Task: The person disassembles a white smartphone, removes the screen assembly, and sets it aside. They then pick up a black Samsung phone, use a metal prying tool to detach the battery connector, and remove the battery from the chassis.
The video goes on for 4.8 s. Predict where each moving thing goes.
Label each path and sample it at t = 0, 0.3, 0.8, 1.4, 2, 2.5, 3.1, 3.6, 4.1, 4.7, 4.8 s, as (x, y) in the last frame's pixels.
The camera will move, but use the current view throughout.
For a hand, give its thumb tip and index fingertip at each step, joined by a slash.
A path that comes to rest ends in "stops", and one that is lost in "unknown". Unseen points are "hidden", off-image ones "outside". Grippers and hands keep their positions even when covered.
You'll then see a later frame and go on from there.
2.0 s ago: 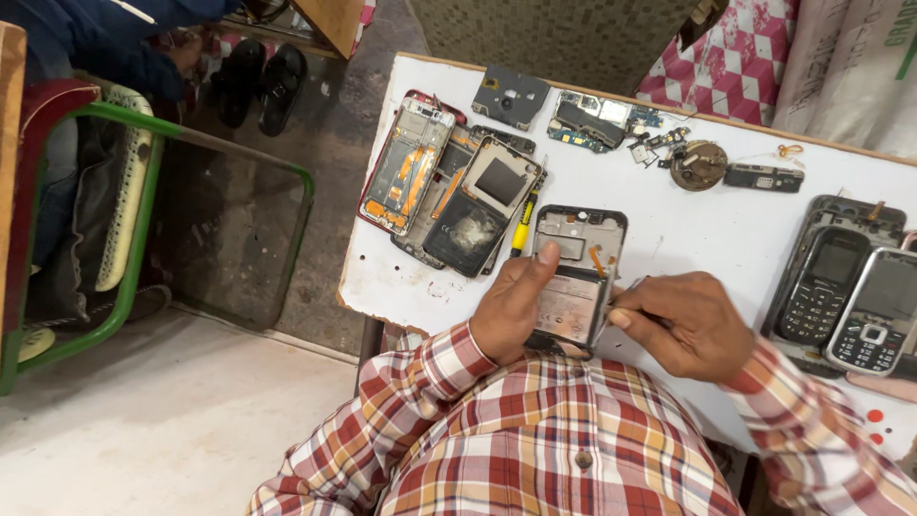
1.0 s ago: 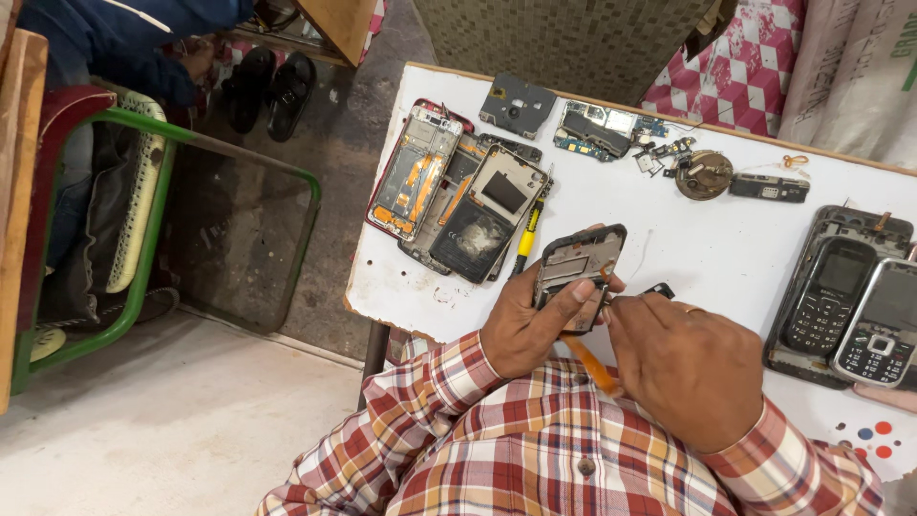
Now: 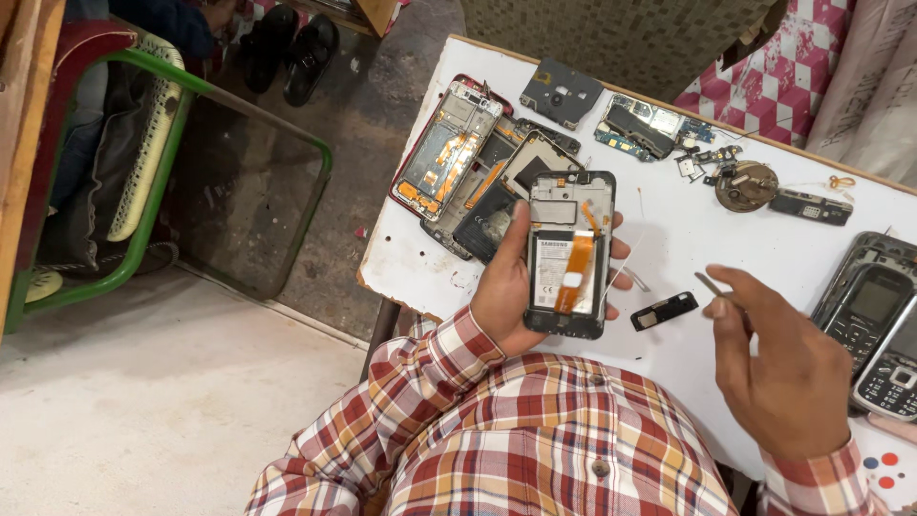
black Samsung phone chassis: (569, 255) (575, 260) (628, 254) (635, 298) (653, 326) (648, 314) (653, 273) (640, 274) (591, 222) (620, 237) (624, 234)
Samsung phone battery: (563, 274) (569, 281) (628, 278) hidden hidden hidden (643, 295) (631, 297) (568, 306) (574, 305) (579, 304)
metal prying tool: (714, 287) (715, 274) (791, 306) stops
left hand: (517, 205)/(611, 220) (523, 210)/(617, 232) (612, 295)/(648, 210) (667, 396)/(669, 254) (681, 390)/(691, 290) (676, 372)/(685, 276) (624, 303)/(669, 262) (594, 280)/(648, 242) (485, 193)/(621, 196) (515, 184)/(658, 202) (520, 188)/(663, 208)
right hand: (713, 306)/(715, 270) (723, 294)/(728, 275) (599, 341)/(660, 259) (612, 343)/(667, 270) (607, 347)/(675, 281) (608, 333)/(665, 282) (593, 319)/(651, 269) (594, 321)/(652, 312) (571, 354)/(599, 334) (566, 348)/(601, 290) (589, 336)/(605, 289)

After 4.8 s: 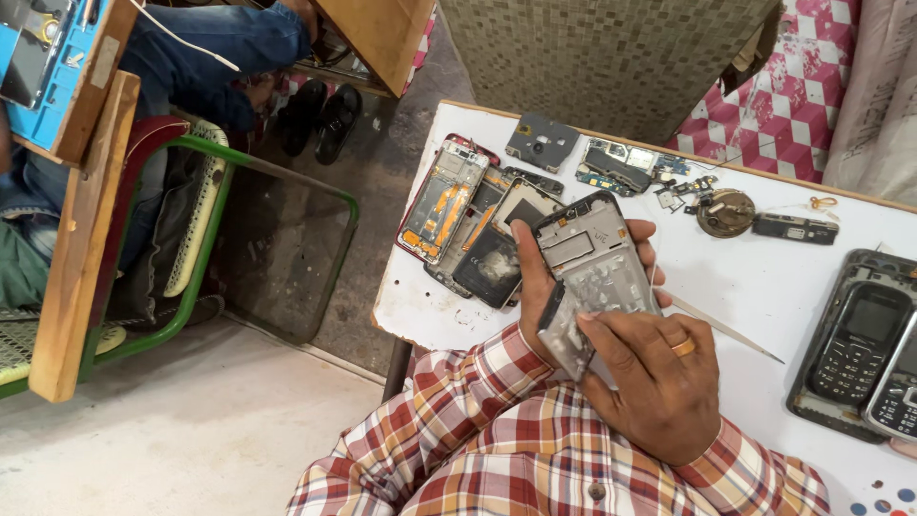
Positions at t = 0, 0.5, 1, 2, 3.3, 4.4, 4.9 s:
black Samsung phone chassis: (596, 264) (563, 250) (608, 261) stops
Samsung phone battery: (567, 331) (754, 296) (759, 309) (677, 331) (689, 328) (701, 336) (693, 336)
left hand: (507, 224)/(641, 236) (480, 204)/(592, 206) (580, 223)/(595, 195) (652, 305)/(662, 306) (667, 342)/(663, 343) (664, 336)/(675, 337) (661, 334)/(660, 341)
right hand: (580, 363)/(589, 316) (751, 317)/(763, 297) (762, 325)/(769, 315) (696, 340)/(690, 315) (729, 342)/(684, 327) (728, 335)/(711, 322) (703, 349)/(692, 330)

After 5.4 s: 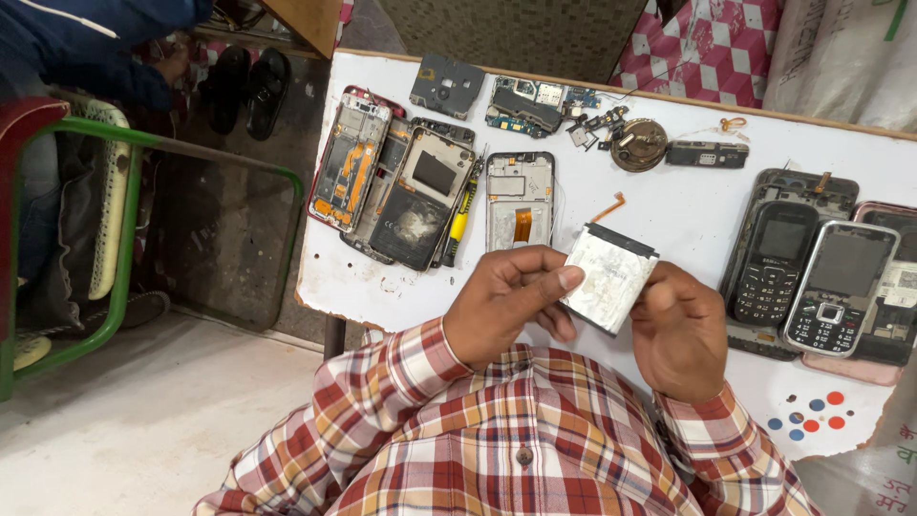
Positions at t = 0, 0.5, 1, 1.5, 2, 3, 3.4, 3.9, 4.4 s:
Samsung phone battery: (608, 278) (618, 283) (616, 269) (610, 271) (598, 281) (580, 287) (581, 282) (541, 251) (550, 262)
left hand: (569, 276)/(585, 285) (577, 282)/(603, 295) (579, 285)/(590, 283) (582, 297)/(589, 290) (571, 283)/(585, 264) (547, 260)/(574, 267) (546, 255)/(572, 257) (500, 216)/(579, 214) (509, 220)/(585, 223)
right hand: (643, 288)/(621, 267) (659, 272)/(653, 266) (644, 281)/(636, 279) (657, 274)/(627, 282) (631, 286)/(629, 272) (632, 277)/(608, 255) (622, 278)/(608, 251) (560, 340)/(549, 309) (605, 319)/(610, 303)

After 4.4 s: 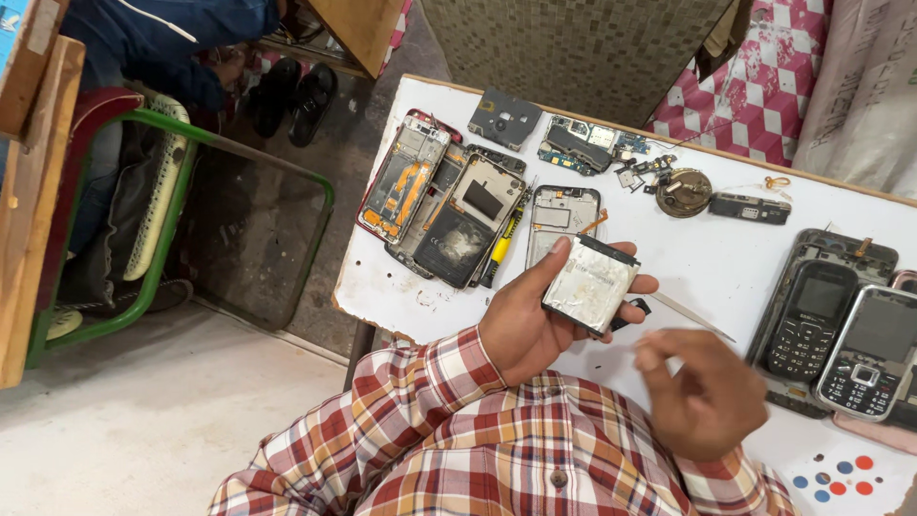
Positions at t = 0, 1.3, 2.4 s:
Samsung phone battery: (590, 284) (629, 301) (636, 309)
left hand: (555, 240)/(627, 251) (602, 297)/(618, 273) (622, 324)/(616, 338)
right hand: (640, 344)/(646, 330) (648, 324)/(645, 298) (647, 325)/(631, 310)

